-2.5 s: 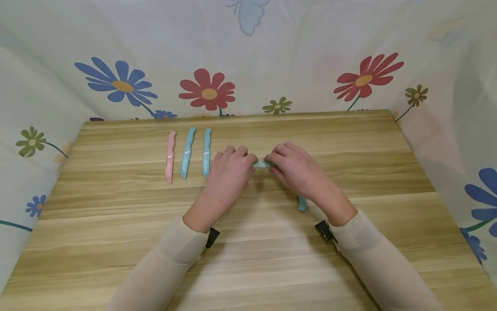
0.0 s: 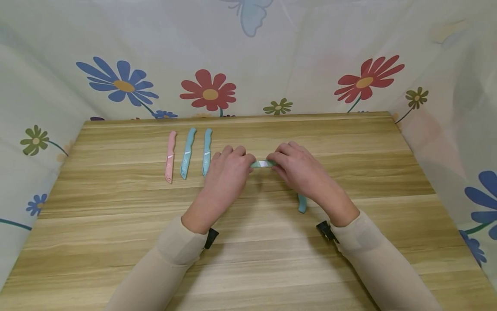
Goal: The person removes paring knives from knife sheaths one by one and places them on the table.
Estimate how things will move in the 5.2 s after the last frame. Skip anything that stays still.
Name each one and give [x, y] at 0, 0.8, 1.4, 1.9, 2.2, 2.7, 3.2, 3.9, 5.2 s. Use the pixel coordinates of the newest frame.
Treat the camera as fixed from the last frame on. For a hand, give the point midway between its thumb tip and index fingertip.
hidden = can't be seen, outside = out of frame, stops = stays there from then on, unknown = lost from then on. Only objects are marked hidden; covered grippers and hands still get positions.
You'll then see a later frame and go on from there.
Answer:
green-handled paring knife: [256, 164] [253, 164] [250, 163] [248, 162] [247, 161] [246, 161] [245, 159] [246, 162] [267, 178]
green knife sheath: [272, 163] [275, 162] [277, 161] [280, 160] [280, 159] [284, 159] [287, 156] [294, 160] [290, 185]
left hand: [247, 167] [246, 166] [243, 164] [241, 163] [241, 163] [239, 162] [237, 161] [236, 162] [258, 178]
right hand: [264, 165] [266, 164] [268, 163] [271, 161] [272, 161] [274, 160] [279, 159] [283, 159] [278, 170]

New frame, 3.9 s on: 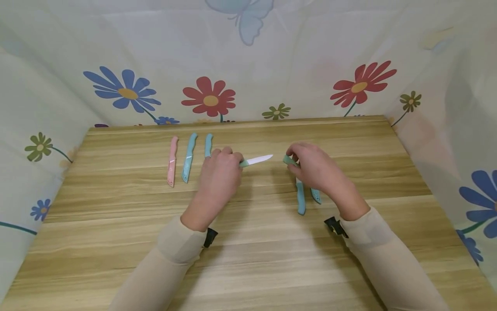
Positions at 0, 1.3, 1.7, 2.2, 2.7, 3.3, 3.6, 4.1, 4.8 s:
green-handled paring knife: [245, 163] [269, 181] [282, 184] [284, 181] [282, 182] [282, 184] [283, 202] stops
green knife sheath: [292, 162] [293, 189] [293, 193] [294, 199] [293, 198] [293, 198] [295, 202] stops
left hand: [236, 165] [257, 180] [263, 182] [268, 183] [270, 183] [270, 184] [268, 183] [259, 177] [230, 159]
right hand: [282, 161] [277, 173] [278, 177] [277, 182] [277, 184] [278, 177] [278, 175] [274, 168] [261, 164]

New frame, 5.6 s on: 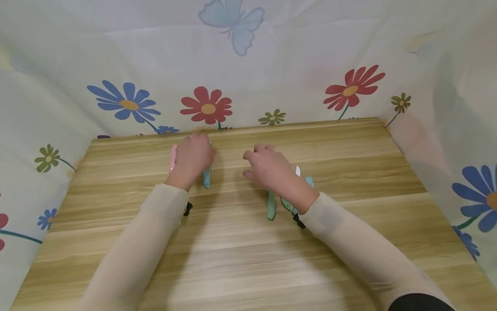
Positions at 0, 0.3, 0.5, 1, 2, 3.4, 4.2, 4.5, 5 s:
blue-handled paring knife: hidden hidden hidden [208, 160] [211, 160] [218, 151] [228, 149] [232, 151] [238, 153]
blue knife sheath: [207, 177] [207, 177] [207, 177] [206, 176] [218, 173] [228, 163] [243, 159] [249, 159] [257, 159]
left hand: [206, 149] [204, 149] [205, 148] [204, 146] [203, 143] [208, 137] [211, 136] [214, 139] [217, 145]
right hand: [240, 166] [237, 167] [235, 168] [227, 172] [220, 183] [231, 170] [244, 165] [251, 163] [256, 162]

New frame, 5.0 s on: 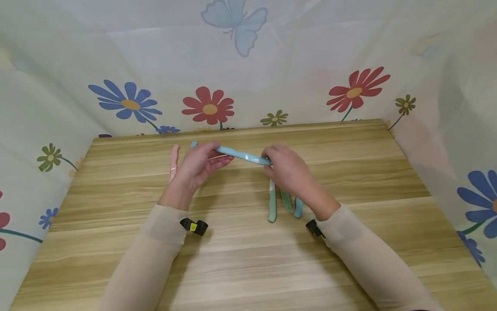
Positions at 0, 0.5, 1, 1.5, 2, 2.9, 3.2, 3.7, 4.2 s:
blue-handled paring knife: [241, 155] [246, 159] [248, 161] [250, 161] [250, 161] [246, 166] [246, 166] [249, 169] [251, 172]
blue knife sheath: [259, 161] [264, 160] [267, 160] [268, 160] [268, 160] [263, 163] [263, 164] [265, 169] [264, 172]
left hand: [218, 145] [221, 154] [224, 158] [223, 155] [235, 157] [239, 166] [239, 168] [241, 171] [243, 173]

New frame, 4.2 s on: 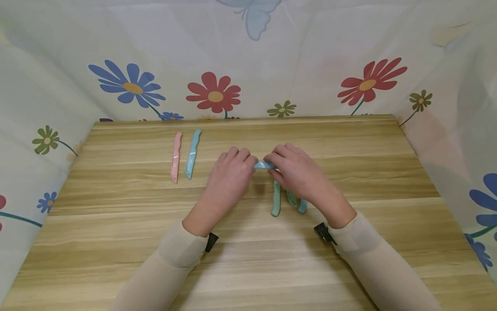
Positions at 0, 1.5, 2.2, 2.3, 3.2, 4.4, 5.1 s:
blue-handled paring knife: [257, 165] [255, 163] [253, 161] [252, 161] [247, 160] [242, 158] [236, 160]
blue knife sheath: [270, 165] [273, 162] [277, 161] [276, 161] [281, 160] [285, 157] [280, 162]
left hand: [249, 165] [247, 165] [243, 163] [242, 163] [238, 161] [233, 158] [226, 163]
right hand: [262, 166] [264, 165] [267, 163] [266, 163] [269, 162] [274, 159] [268, 160]

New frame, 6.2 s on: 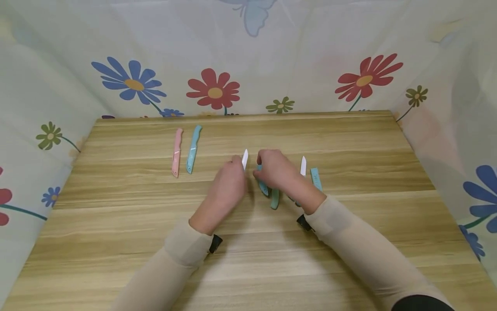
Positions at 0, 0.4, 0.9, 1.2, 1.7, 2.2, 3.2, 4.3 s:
blue-handled paring knife: [243, 170] [248, 172] [247, 173] [247, 173] [248, 173] [249, 186] stops
blue knife sheath: [262, 183] [262, 193] [262, 197] stops
left hand: [236, 171] [241, 178] [242, 179] [242, 180] [242, 181] [240, 179] [224, 159] [194, 133]
right hand: [252, 169] [254, 177] [253, 179] [254, 179] [255, 176] [254, 176] [248, 167] [235, 168]

